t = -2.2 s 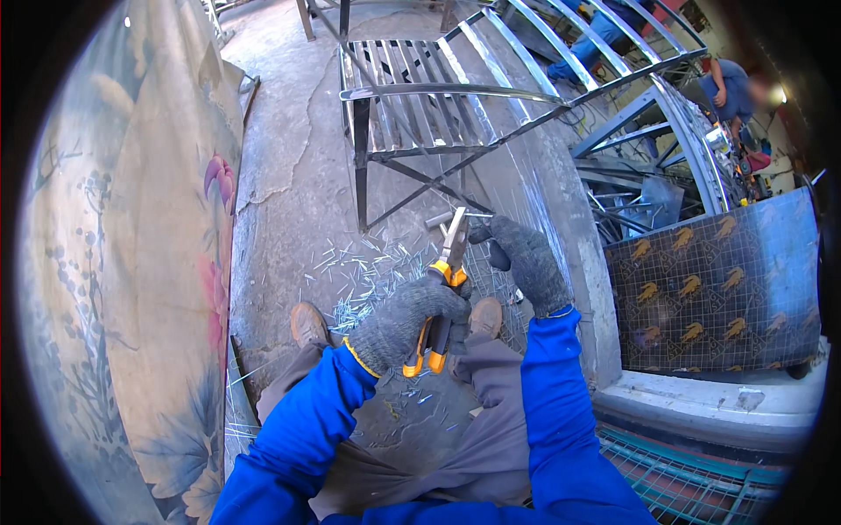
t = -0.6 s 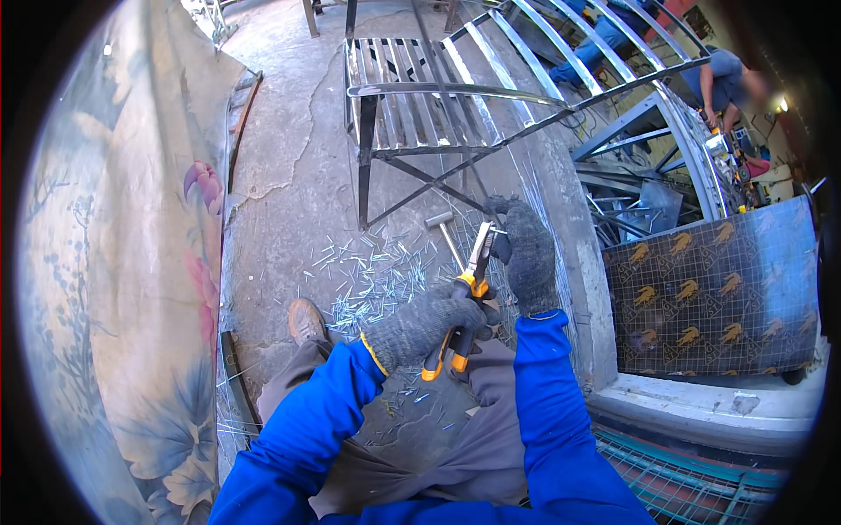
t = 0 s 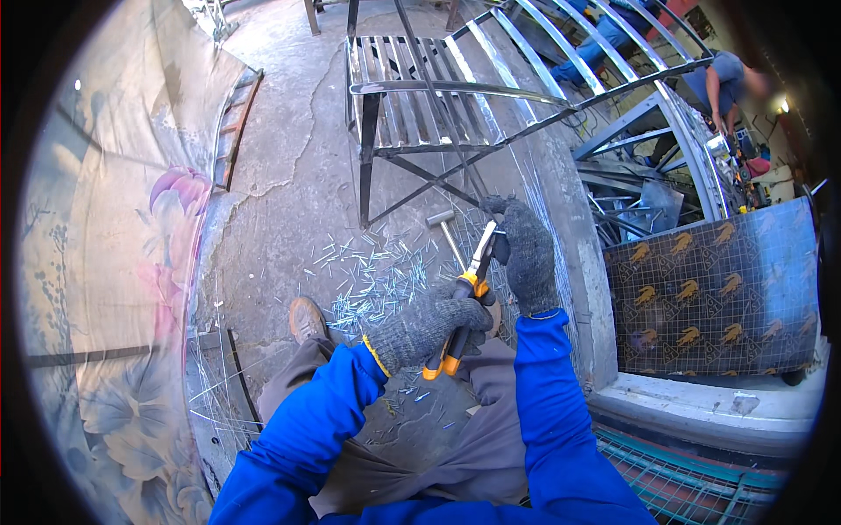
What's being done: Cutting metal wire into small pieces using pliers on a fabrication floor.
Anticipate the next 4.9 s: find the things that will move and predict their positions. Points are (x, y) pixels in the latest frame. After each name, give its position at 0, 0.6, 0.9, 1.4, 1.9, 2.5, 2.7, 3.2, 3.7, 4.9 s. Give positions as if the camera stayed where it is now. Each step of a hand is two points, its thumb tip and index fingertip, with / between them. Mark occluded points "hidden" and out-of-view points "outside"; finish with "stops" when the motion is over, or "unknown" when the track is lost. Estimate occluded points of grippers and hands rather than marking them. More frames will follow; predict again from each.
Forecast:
orange and black pliers: (472, 287) (472, 287) (443, 269) (453, 272) (454, 270) (451, 265) (453, 272) (464, 277) (469, 289) (455, 273)
long thin metal wire: (436, 98) (440, 97) (367, 102) (406, 102) (447, 107) (402, 100) (373, 103) (450, 109) (463, 113) (441, 108)
left hand: (483, 317)/(484, 315) (481, 318)/(483, 318) (464, 294)/(465, 286) (467, 305)/(460, 298) (468, 299)/(464, 293) (463, 297)/(461, 286) (467, 308)/(468, 299) (478, 304)/(507, 284) (485, 320)/(498, 303) (473, 306)/(474, 295)
right hand: (510, 219)/(492, 205) (512, 218)/(494, 202) (550, 205)/(536, 188) (498, 231)/(489, 224) (494, 227)/(486, 217) (499, 225)/(490, 219) (500, 227)/(491, 221) (504, 207)/(484, 206) (526, 205)/(497, 199) (560, 201)/(526, 181)

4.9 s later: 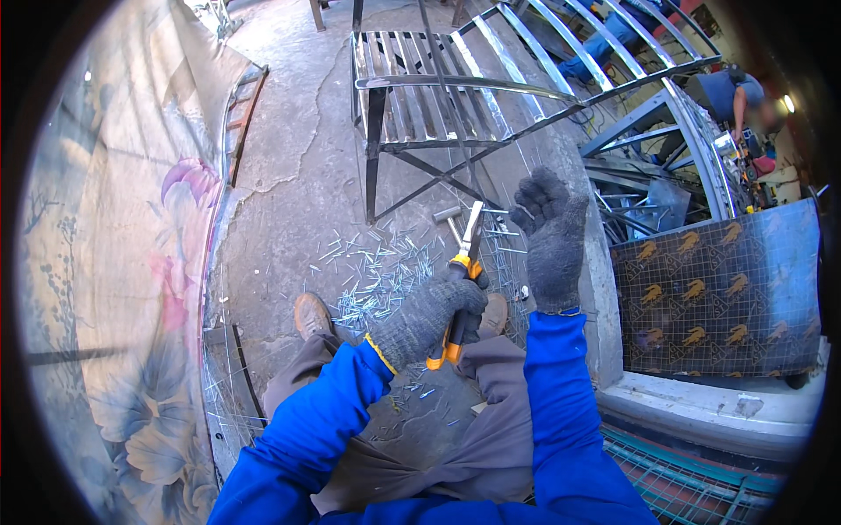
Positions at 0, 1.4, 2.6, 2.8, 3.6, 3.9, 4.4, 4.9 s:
orange and black pliers: (463, 269) (452, 268) (419, 234) (396, 225) (390, 231) (407, 240) (398, 229) (412, 235)
long thin metal wire: (449, 102) (369, 98) (492, 132) (483, 134) (425, 125) (430, 128) (623, 151) (527, 139)
left hand: (481, 303)/(482, 292) (468, 304)/(469, 290) (440, 256)/(443, 236) (418, 234)/(425, 215) (413, 240)/(417, 238) (444, 266)/(429, 253) (427, 232)/(422, 233) (432, 258)/(436, 231)
right hand: (570, 197)/(535, 177) (501, 228)/(492, 223) (491, 226)/(487, 205) (487, 218)/(504, 179) (436, 245)/(423, 215) (446, 239)/(436, 205) (669, 247)/(666, 221) (553, 199)/(543, 186)

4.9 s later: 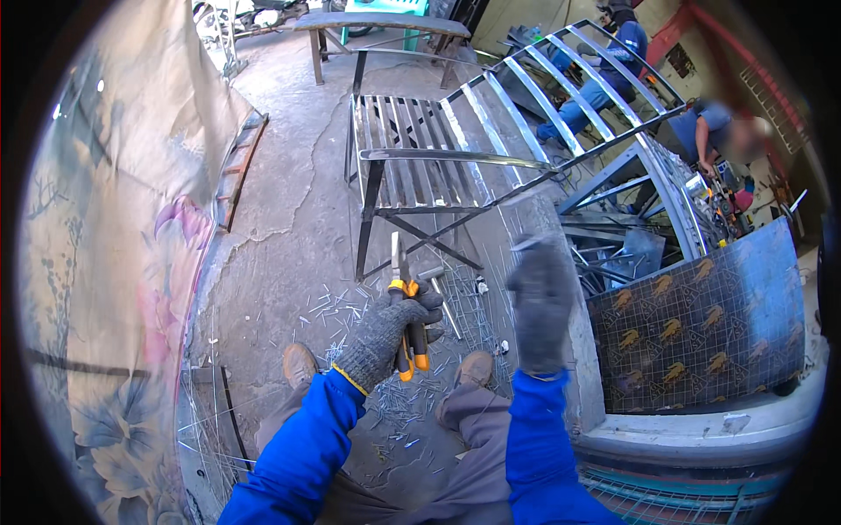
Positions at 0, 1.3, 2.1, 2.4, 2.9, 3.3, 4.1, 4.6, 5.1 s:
orange and black pliers: (403, 293) (433, 308) (442, 324) (448, 334) (451, 327) (450, 326) (446, 322) (474, 365) (436, 313)
long thin metal wire: (506, 210) (444, 229) (443, 244) (456, 263) (457, 257) (453, 252) (455, 255) (477, 230) (479, 229)
left hand: (421, 313)/(425, 290) (430, 340)/(445, 319) (451, 352)/(458, 348) (459, 362)/(462, 356) (463, 357)/(475, 346) (461, 355)/(471, 356) (457, 341)/(450, 335) (478, 398)/(494, 383) (443, 341)/(463, 311)
right hand: (528, 261)/(519, 250) (475, 277)/(473, 260) (493, 271)/(484, 272) (500, 283)/(492, 286) (500, 282)/(495, 283) (495, 280)/(490, 280) (496, 280)/(491, 281) (503, 273)/(490, 268) (506, 272)/(496, 274)

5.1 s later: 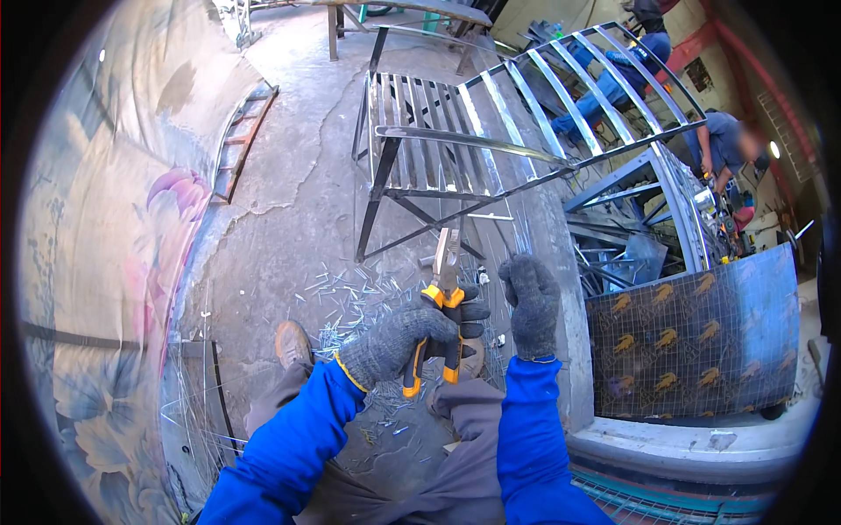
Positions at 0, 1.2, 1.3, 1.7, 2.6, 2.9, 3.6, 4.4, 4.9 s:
orange and black pliers: (440, 302) (439, 301) (439, 303) (412, 277) (397, 261) (399, 266) (437, 172) stops
long thin metal wire: (491, 218) (462, 235) (464, 238) (423, 209) (391, 264) (393, 277) (314, 206) (418, 269) (410, 393)
left hand: (447, 331)/(468, 302) (450, 333)/(464, 317) (449, 335)/(458, 323) (418, 300)/(411, 288) (387, 241)/(404, 245) (384, 239)/(402, 246) (355, 235)/(366, 230) (410, 251)/(423, 242) (294, 255)/(305, 246)
right hand: (516, 264)/(504, 266) (505, 271)/(499, 273) (506, 272)/(500, 272) (523, 279)/(522, 280) (406, 299)/(427, 284) (391, 312)/(401, 289) (425, 204)/(421, 204) (430, 302)/(432, 283) (472, 492)/(485, 465)

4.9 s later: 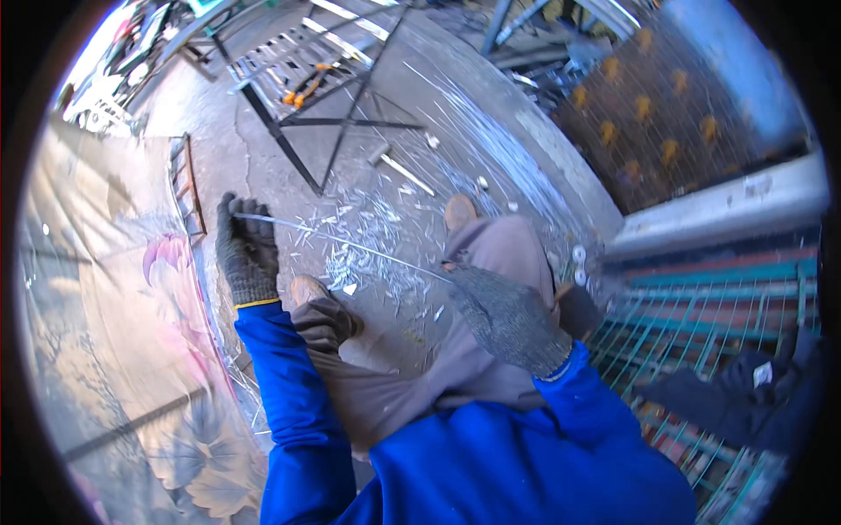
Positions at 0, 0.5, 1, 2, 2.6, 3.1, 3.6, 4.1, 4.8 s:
long thin metal wire: (344, 241) (370, 282) (335, 301) (332, 315) (335, 309) (347, 320) (338, 319) stops
left hand: (223, 207)/(228, 197) (220, 250)/(224, 261) (202, 275)/(204, 279) (189, 254)/(194, 244) (180, 257)/(191, 277) (139, 271)/(153, 299) (127, 267)/(144, 301) stops
right hand: (463, 314)/(455, 276) (499, 358)/(487, 339) (455, 354)/(454, 339) (450, 353)/(441, 337) (441, 329)/(447, 322) (441, 341)/(443, 327) (451, 344)/(446, 328) (449, 340)/(455, 331) (453, 344)/(454, 328)

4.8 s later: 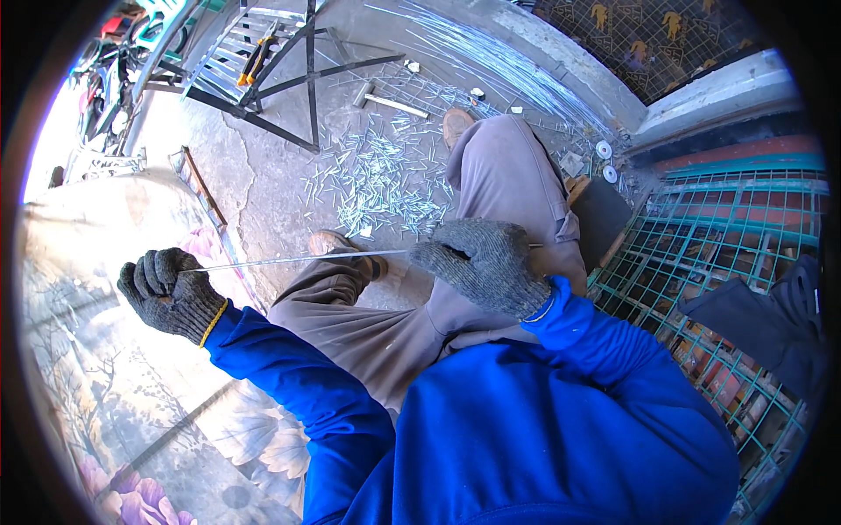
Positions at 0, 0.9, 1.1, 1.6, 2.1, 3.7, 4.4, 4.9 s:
long thin metal wire: (292, 259) (300, 263) (301, 270) (295, 269) (305, 264) (311, 259) (360, 237) (358, 233)
left hand: (121, 273)/(140, 295) (126, 285)/(148, 305) (119, 287)/(143, 312) (101, 301)/(129, 325) (109, 293)/(134, 317) (100, 329)/(122, 345) (127, 287)/(130, 283) (155, 270)/(160, 270)
right hand: (421, 261)/(424, 243) (430, 261)/(434, 244) (433, 268)/(426, 253) (465, 261)/(479, 257) (457, 256)/(490, 260) (480, 235)/(489, 220) (538, 173)/(521, 169) (540, 195)/(534, 179)

